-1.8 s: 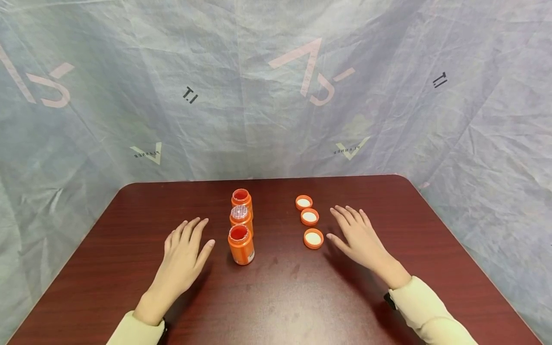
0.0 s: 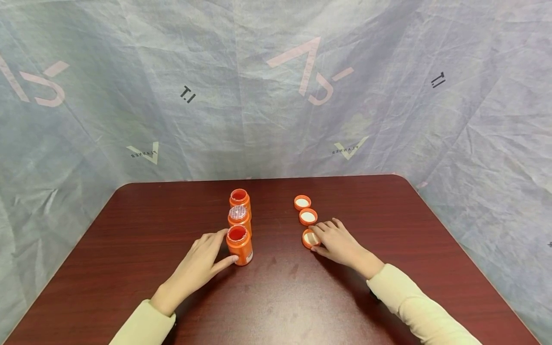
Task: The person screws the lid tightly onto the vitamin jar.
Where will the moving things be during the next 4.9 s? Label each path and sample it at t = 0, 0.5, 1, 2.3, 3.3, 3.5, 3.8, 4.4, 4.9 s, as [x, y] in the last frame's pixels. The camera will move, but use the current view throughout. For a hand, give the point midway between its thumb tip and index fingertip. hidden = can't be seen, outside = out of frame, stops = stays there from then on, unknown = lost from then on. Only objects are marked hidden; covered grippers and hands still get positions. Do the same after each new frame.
orange jar lid with white liner: [311, 239] [312, 239] [314, 239] [313, 230] [296, 225] [290, 225] [282, 225] [266, 225] [258, 226]
right hand: [312, 239] [313, 239] [315, 239] [313, 231] [296, 225] [290, 224] [282, 226] [264, 226] [257, 226]

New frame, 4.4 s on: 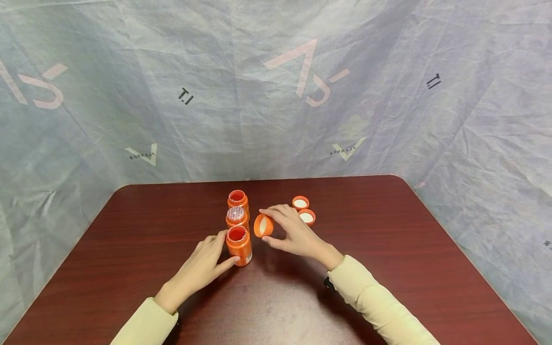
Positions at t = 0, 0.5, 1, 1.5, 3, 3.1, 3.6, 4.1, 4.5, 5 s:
orange jar lid with white liner: [264, 226] [256, 226] [253, 225] [247, 225] [239, 231] stops
right hand: [262, 226] [255, 227] [251, 226] [246, 227] [236, 237] stops

